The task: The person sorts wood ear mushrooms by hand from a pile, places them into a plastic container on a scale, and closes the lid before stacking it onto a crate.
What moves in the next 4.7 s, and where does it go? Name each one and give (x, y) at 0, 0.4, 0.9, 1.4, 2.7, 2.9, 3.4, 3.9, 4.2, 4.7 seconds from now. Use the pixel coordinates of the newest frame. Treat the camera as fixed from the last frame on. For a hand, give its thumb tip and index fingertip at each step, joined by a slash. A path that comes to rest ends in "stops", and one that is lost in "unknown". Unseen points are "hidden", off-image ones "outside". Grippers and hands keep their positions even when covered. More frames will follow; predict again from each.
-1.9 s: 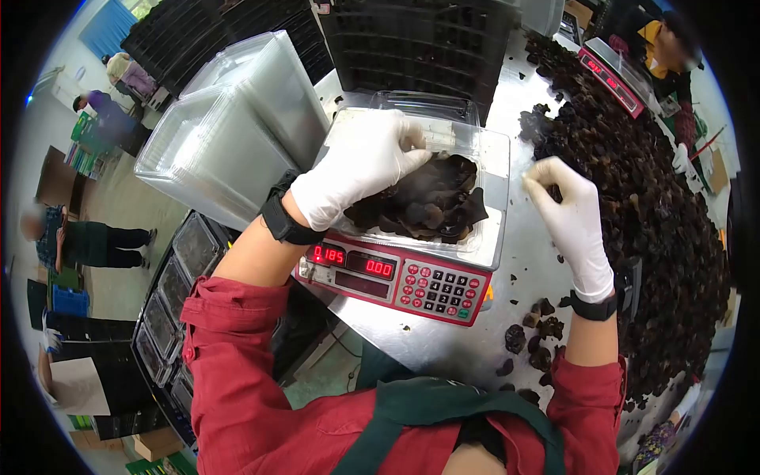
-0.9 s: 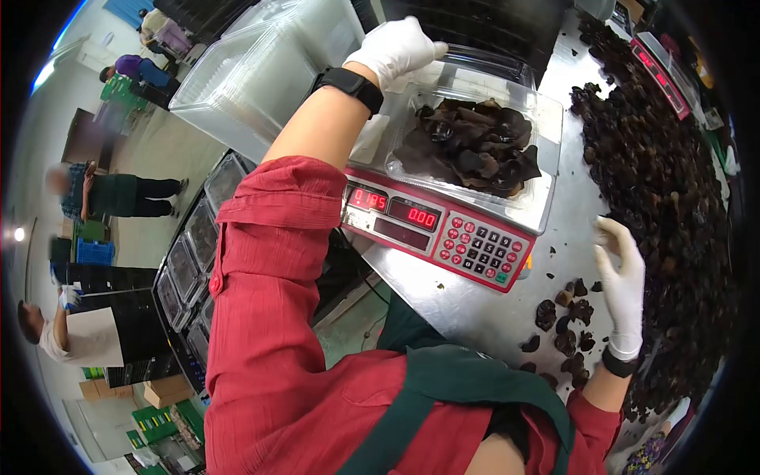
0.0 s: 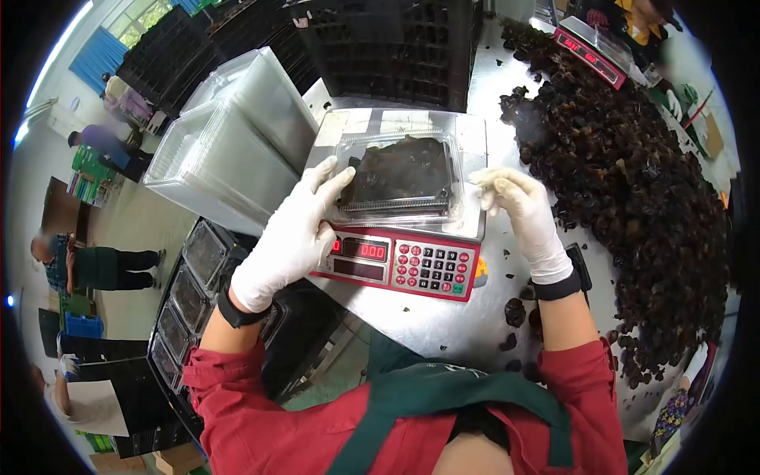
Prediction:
clear clamshell container full of mushrooms: (398, 176) (399, 173) (440, 186) (470, 231) hidden hidden hidden hidden hidden hidden
clear plastic clamshell container: hidden hidden hidden hidden hidden hidden (145, 58) (398, 158) stops
handful of dark wood ear mushrooms: hidden hidden hidden hidden hidden (602, 383) (602, 383) (602, 383) (614, 365) (626, 383)
small bunch of wood ear mushrooms: hidden hidden hidden hidden hidden (573, 360) (573, 360) (573, 360) (573, 360) (590, 355)
left hand: (317, 228)/(351, 175) (337, 207)/(333, 166) (388, 225)/(378, 183) (388, 321)/(369, 223) (167, 217)/(145, 172) (188, 181)/(182, 182) (119, 110)/(119, 104) (395, 263)/(419, 224) (499, 354)/(528, 343) (591, 366)/(598, 361)
right hand: (491, 186)/(473, 185) (464, 205)/(461, 179) (507, 213)/(503, 178) (551, 261)/(549, 191) (654, 328)/(651, 294) (656, 372)/(655, 348) (623, 407)/(628, 393) (612, 388)/(628, 376) (613, 362)/(617, 358) (627, 375)/(632, 369)

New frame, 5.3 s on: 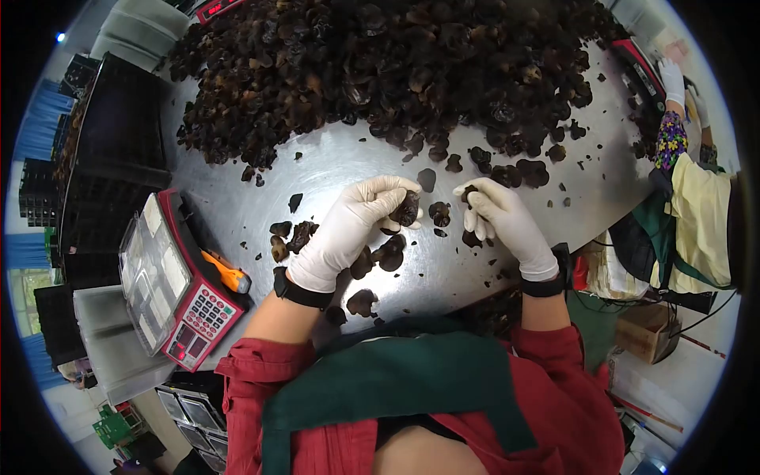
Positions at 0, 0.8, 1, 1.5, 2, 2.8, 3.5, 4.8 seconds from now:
handful of dark wood ear mushrooms: (471, 196) (520, 214) (502, 222) (514, 217) (538, 184) (551, 171) (494, 192) (148, 306)
small bunch of wood ear mushrooms: (404, 209) (418, 194) (411, 203) (405, 213) (427, 211) (475, 184) (435, 190) hidden
left hand: (404, 191)/(418, 194) (422, 197)/(422, 190) (416, 205)/(414, 196) (417, 218)/(415, 203) (438, 213)/(440, 198) (481, 187)/(479, 177) (451, 191)/(457, 172) (206, 329)/(189, 311)
right hand: (470, 197)/(460, 200) (544, 189)/(502, 189) (524, 194)/(481, 198) (500, 223)/(498, 185) (550, 177)/(532, 182) (556, 156)/(545, 158) (498, 188)/(485, 203) (392, 210)/(381, 193)

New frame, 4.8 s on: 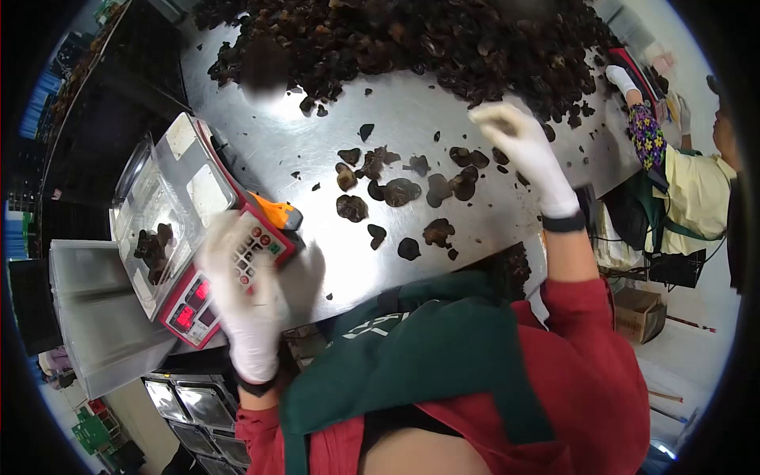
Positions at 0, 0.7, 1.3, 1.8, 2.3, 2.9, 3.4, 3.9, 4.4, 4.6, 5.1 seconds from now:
handful of dark wood ear mushrooms: hidden (484, 172) (461, 141) (490, 131) (456, 124) (476, 168) (416, 154) (136, 224) (155, 234) stops
small bunch of wood ear mushrooms: hidden (439, 199) (326, 215) (319, 201) (337, 231) (399, 248) (329, 256) (128, 256) hidden hidden hidden
loose wood ear mushroom pieces: hidden hidden hidden hidden hidden hidden hidden hidden (490, 160) (490, 160) (381, 160)
left hand: (262, 256)/(248, 222) (439, 194)/(447, 182) (347, 210)/(338, 202) (327, 205)/(325, 190) (336, 236)/(336, 219) (399, 255)/(400, 239) (343, 257)/(336, 247) (132, 241)/(114, 236) (373, 272)/(351, 216) (366, 237)/(327, 196) (432, 246)/(378, 183)
right hand: (487, 131)/(476, 117) (493, 176)/(493, 169) (461, 146)/(457, 135) (476, 115)/(467, 113) (445, 127)/(446, 137) (472, 160)/(447, 156) (391, 158)/(378, 166) (124, 255)/(128, 222) (562, 138)/(564, 125) (542, 172)/(550, 151) (379, 119)/(359, 114)

